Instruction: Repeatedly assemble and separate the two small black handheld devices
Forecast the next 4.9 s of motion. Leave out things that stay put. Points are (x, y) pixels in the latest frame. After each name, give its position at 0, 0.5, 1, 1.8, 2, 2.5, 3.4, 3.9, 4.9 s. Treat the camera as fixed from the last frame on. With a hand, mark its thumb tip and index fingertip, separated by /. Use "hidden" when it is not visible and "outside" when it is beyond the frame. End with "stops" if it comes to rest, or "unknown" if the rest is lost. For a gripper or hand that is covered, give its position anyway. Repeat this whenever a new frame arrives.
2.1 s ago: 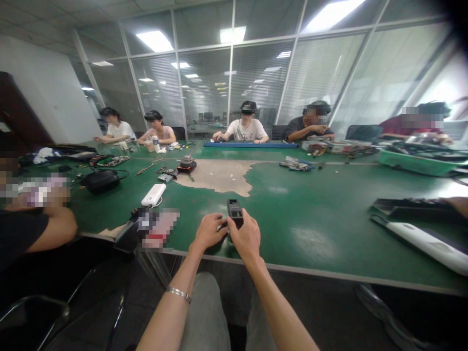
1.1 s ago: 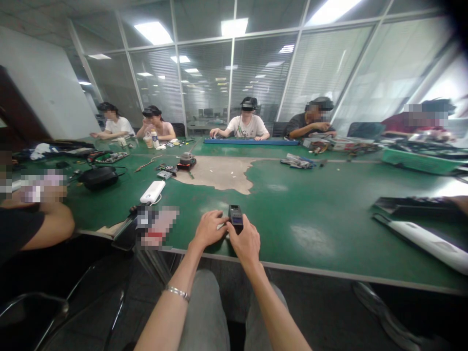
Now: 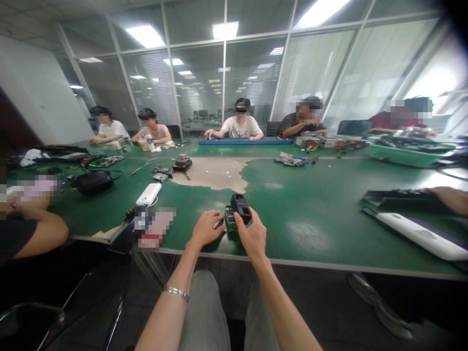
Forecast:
black plastic device casing: (241, 207) (255, 218) (256, 218) (256, 218) (259, 216) (235, 209) (232, 217) (233, 218) (234, 211)
left hand: (225, 226)/(226, 217) (230, 231)/(228, 217) (234, 235)/(227, 215) (222, 216)/(220, 211) (221, 218)/(221, 212) stops
right hand: (239, 215)/(247, 207) (254, 224)/(261, 218) (250, 227)/(269, 214) (255, 227)/(264, 218) (256, 224)/(264, 216) (232, 215)/(240, 210) (227, 226)/(239, 216) (231, 227)/(237, 220) (232, 219)/(239, 210)

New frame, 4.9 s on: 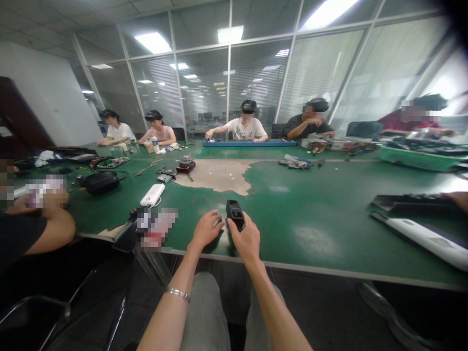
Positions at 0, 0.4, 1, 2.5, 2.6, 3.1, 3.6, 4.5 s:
black plastic device casing: (235, 213) (254, 213) (257, 220) (232, 213) (232, 216) (230, 221) (230, 220) (253, 219)
left hand: (223, 223)/(223, 217) (225, 225)/(225, 215) (232, 233)/(227, 215) (230, 235)/(227, 220) (226, 233)/(226, 218) (224, 231)/(226, 218) (220, 225)/(223, 216) (222, 224)/(224, 217)
right hand: (232, 220)/(240, 212) (252, 220)/(260, 212) (252, 228)/(270, 217) (230, 219)/(239, 210) (230, 222)/(238, 213) (228, 229)/(236, 217) (229, 230)/(236, 219) (251, 226)/(260, 217)

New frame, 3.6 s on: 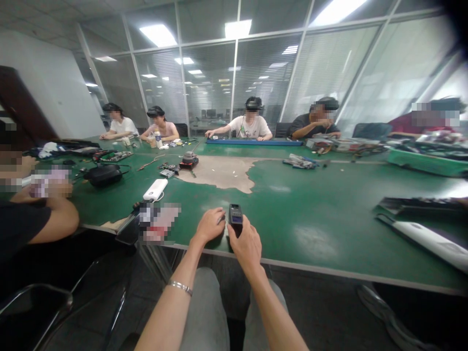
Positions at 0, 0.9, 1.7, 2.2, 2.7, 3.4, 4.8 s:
black plastic device casing: (235, 216) (258, 217) (259, 219) (261, 220) (252, 211) (237, 214) (236, 218)
right hand: (234, 227)/(241, 216) (256, 223)/(265, 215) (255, 229)/(272, 216) (259, 230)/(269, 218) (251, 221)/(262, 210) (234, 222)/(244, 210) (231, 226)/(239, 221)

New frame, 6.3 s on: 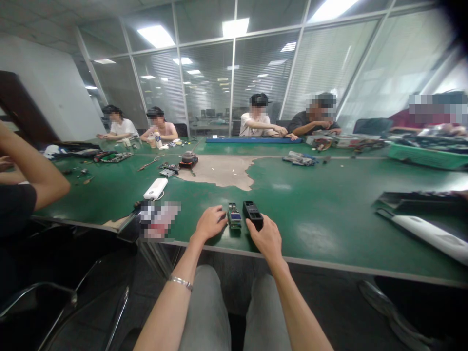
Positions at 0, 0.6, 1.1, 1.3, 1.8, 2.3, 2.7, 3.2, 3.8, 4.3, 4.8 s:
black plastic device casing: (253, 214) (252, 215) (252, 214) (251, 214) (238, 206) (234, 210) (233, 214) (233, 215) (234, 213) (235, 213) (235, 208)
right hand: (249, 221)/(257, 215) (248, 222)/(263, 211) (250, 222)/(260, 213) (249, 222)/(257, 214) (237, 209)/(244, 204) (230, 216)/(241, 208) (229, 222)/(241, 212) (230, 223)/(242, 211) (229, 222)/(239, 214) (231, 221)/(239, 211) (232, 216)/(239, 208)

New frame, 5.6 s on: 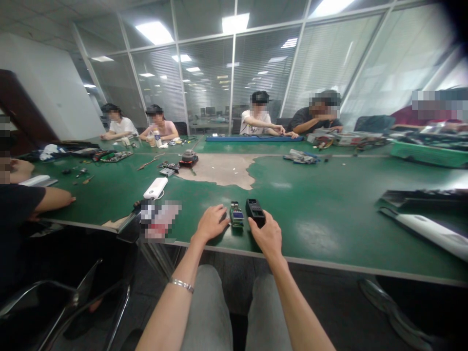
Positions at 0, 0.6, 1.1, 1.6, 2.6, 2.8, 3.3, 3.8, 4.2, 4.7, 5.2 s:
black plastic device casing: (255, 212) (256, 212) (255, 212) (254, 208) (235, 212) (235, 213) (236, 213) (236, 212) (237, 207) (258, 209) (261, 213)
right hand: (253, 219)/(261, 211) (250, 220)/(268, 209) (251, 220)/(263, 211) (250, 214)/(260, 206) (232, 219)/(244, 209) (229, 220)/(245, 205) (231, 220)/(244, 208) (231, 220)/(241, 210) (233, 213)/(239, 206) (254, 214)/(263, 208) (256, 221)/(268, 211)

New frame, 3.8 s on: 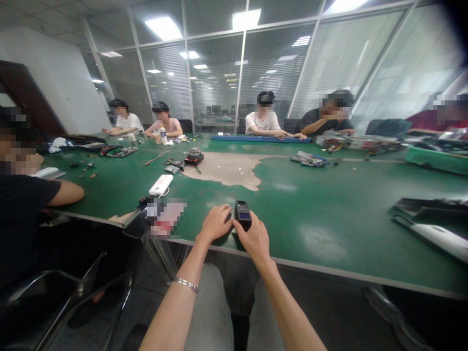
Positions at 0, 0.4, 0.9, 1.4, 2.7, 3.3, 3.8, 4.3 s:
black plastic device casing: (243, 214) (244, 208) (266, 212) (269, 215) (269, 216) (247, 206) (243, 211) (243, 214)
right hand: (238, 221)/(248, 211) (240, 215)/(246, 207) (262, 216)/(271, 210) (263, 223)/(276, 214) (264, 225)/(273, 215) (242, 214)/(249, 205) (241, 218)/(246, 210) (239, 226)/(256, 210)

